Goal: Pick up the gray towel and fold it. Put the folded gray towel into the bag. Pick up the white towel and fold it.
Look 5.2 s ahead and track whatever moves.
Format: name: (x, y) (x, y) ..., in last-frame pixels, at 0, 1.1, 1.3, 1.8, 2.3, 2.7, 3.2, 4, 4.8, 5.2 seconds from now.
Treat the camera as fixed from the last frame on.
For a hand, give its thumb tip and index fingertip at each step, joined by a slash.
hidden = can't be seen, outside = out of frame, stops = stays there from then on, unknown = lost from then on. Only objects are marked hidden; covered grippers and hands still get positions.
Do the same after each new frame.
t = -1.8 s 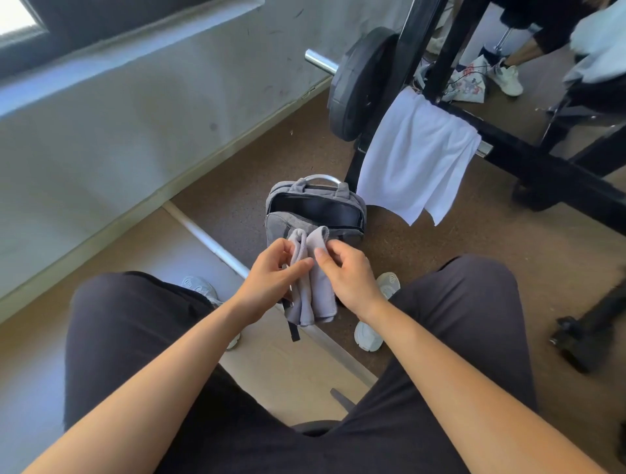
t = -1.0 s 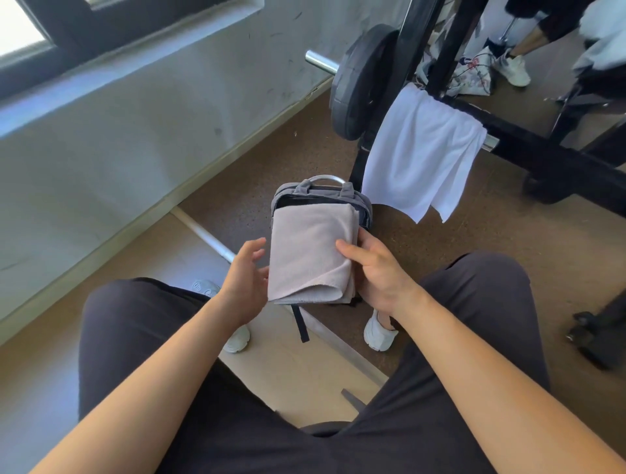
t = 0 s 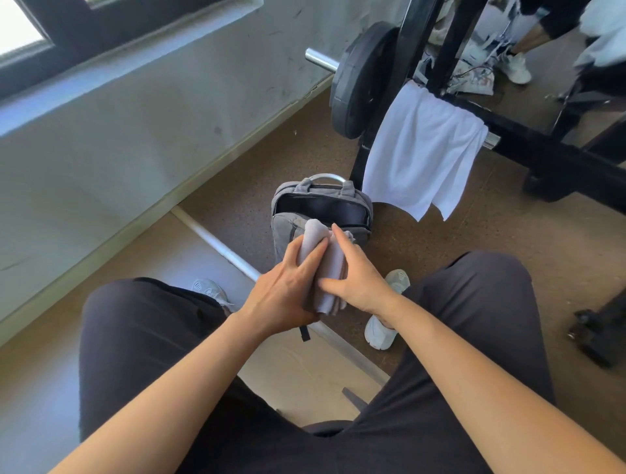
gray towel: (324, 266) (318, 272) (311, 264) (313, 201) (341, 210) (341, 239) (340, 252) (336, 243) (328, 237) (328, 237)
gray backpack: (321, 217) (321, 217) (321, 217) (321, 217) (333, 206) (329, 205) (326, 213) (325, 208) (340, 231) (340, 231)
left hand: (322, 313)/(327, 237) (327, 280)/(324, 243) (321, 274)/(317, 238) (314, 216)/(321, 185) (324, 219)/(349, 212) (325, 242)/(341, 244) (325, 257)/(345, 256) (335, 244)/(343, 236) (406, 143)/(378, 118) (402, 114)/(398, 129)
right hand: (317, 281)/(333, 223) (323, 257)/(326, 247) (327, 245)/(330, 238) (347, 221)/(351, 206) (344, 240)/(356, 202) (342, 248)/(356, 202) (341, 255)/(350, 209) (342, 234)/(350, 202) (471, 147)/(491, 137) (474, 142)/(480, 142)

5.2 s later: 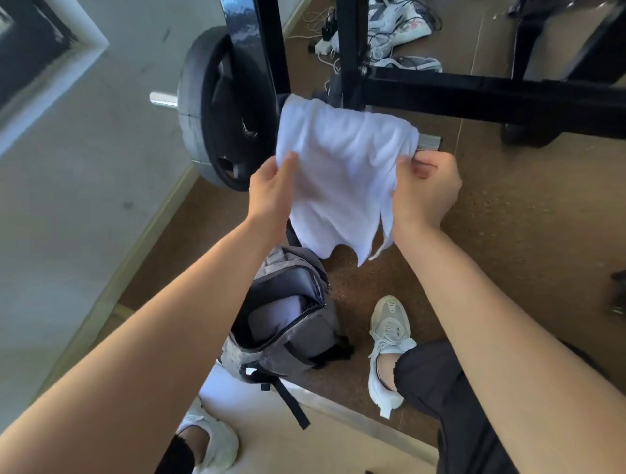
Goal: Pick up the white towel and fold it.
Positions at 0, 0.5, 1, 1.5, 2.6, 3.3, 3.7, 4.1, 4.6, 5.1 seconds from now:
white towel: (342, 176) (283, 184) (246, 253) (170, 366) (210, 421) outside outside (238, 446) (241, 423) (242, 406)
white towel: (387, 223) (375, 191) (370, 216) (319, 261) (282, 264) stops
left hand: (291, 153)/(296, 171) (245, 211)/(241, 210) (158, 243)/(178, 237) (83, 353)/(133, 325) (154, 434)/(187, 408) outside outside outside outside (108, 458)/(118, 466)
right hand: (405, 158)/(413, 156) (414, 153)/(402, 142) (389, 175)/(374, 163) (280, 209)/(266, 197) (203, 441)/(173, 402) outside (255, 465)/(281, 469) (313, 407)/(347, 415) (328, 375)/(350, 393) (314, 374)/(327, 365)

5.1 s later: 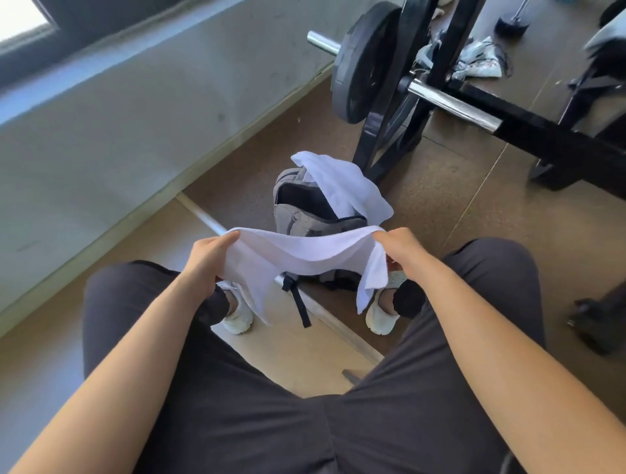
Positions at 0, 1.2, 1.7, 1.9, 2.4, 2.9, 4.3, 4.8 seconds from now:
white towel: (305, 254) (299, 281) (305, 287) (300, 285) (320, 278) (329, 263) (346, 244) (336, 249)
left hand: (240, 231)/(238, 242) (301, 256)/(303, 242) (302, 252)/(299, 240) (302, 253)/(301, 244) (305, 265)/(299, 258) (310, 252)/(313, 253) (286, 258)/(267, 268) (263, 259)/(263, 253)
right hand: (374, 234)/(376, 240) (308, 247)/(309, 244) (303, 250)/(309, 246) (303, 253)/(300, 236) (315, 236)/(313, 235) (328, 220)/(326, 217) (414, 196)/(408, 195) (406, 200)/(400, 200)

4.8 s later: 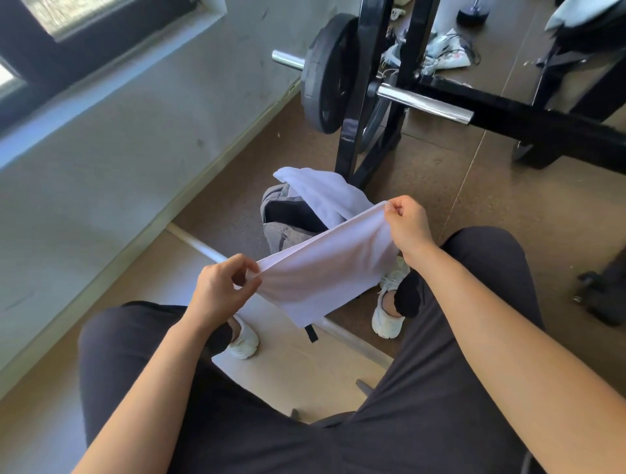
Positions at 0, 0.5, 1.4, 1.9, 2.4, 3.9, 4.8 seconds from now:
white towel: (328, 262) (323, 253) (293, 256) (296, 274) (298, 295) (309, 279) (310, 260)
left hand: (255, 283)/(254, 277) (248, 264)/(246, 268) (216, 246)/(219, 254) (252, 257)/(246, 271) (291, 266)/(287, 277) (304, 278)/(304, 255) (286, 288)/(288, 285)
right hand: (390, 204)/(385, 204) (391, 202)/(386, 204) (367, 220)/(364, 222) (341, 234)/(343, 236) (294, 271)/(293, 268) (312, 243)/(310, 243) (339, 217)/(334, 226)

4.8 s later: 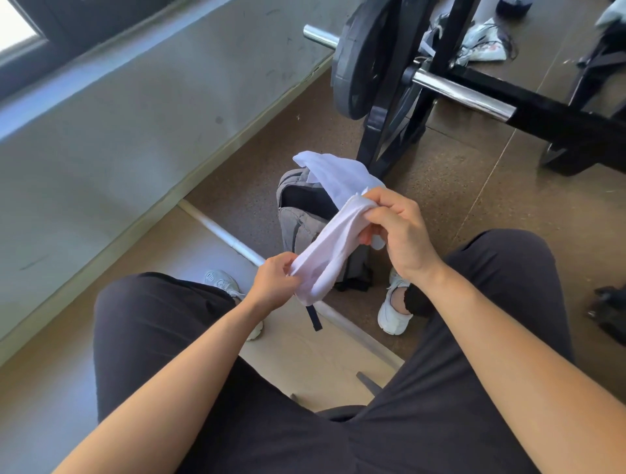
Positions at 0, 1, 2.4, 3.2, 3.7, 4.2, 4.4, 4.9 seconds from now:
white towel: (329, 250) (359, 235) (338, 237) (324, 243) (321, 260) (320, 257) (319, 254) (319, 243)
left hand: (300, 276)/(302, 273) (302, 272)/(295, 274) (283, 243)/(287, 245) (242, 220)/(250, 248) (270, 231)/(288, 243) (295, 229)/(315, 244) (294, 236)/(310, 235) (310, 248)/(282, 218)
right hand: (366, 208)/(358, 217) (422, 192)/(415, 198) (406, 187)/(406, 199) (397, 193)/(398, 202) (364, 207)/(364, 217) (301, 257)/(318, 229) (317, 249)/(323, 228) (337, 228)/(358, 191)

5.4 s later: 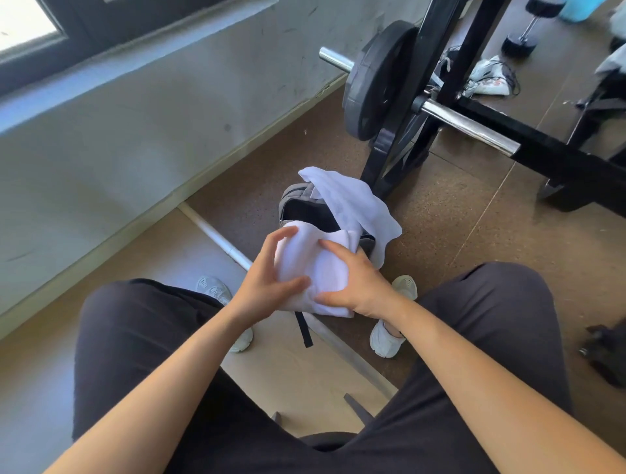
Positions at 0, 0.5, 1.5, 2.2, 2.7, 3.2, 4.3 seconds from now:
white towel: (315, 268) (323, 258) (307, 278) (307, 193) (336, 234) (335, 262) hidden
white towel: (355, 205) (355, 205) (355, 205) (345, 192) (346, 191) (340, 204) (338, 208)
gray backpack: (312, 212) (312, 212) (312, 212) (312, 212) (312, 212) (312, 212) (321, 246)
left hand: (308, 277)/(297, 230) (311, 278)/(317, 228) (322, 293)/(318, 248) (314, 210)/(317, 177) (324, 241)/(344, 241) (329, 271)/(340, 273) (363, 297)/(352, 280)
right hand: (315, 294)/(321, 239) (312, 295)/(311, 234) (318, 272)/(316, 250) (350, 213)/(362, 180) (366, 194)/(364, 185) (370, 216)/(365, 198) (368, 221)/(364, 203)

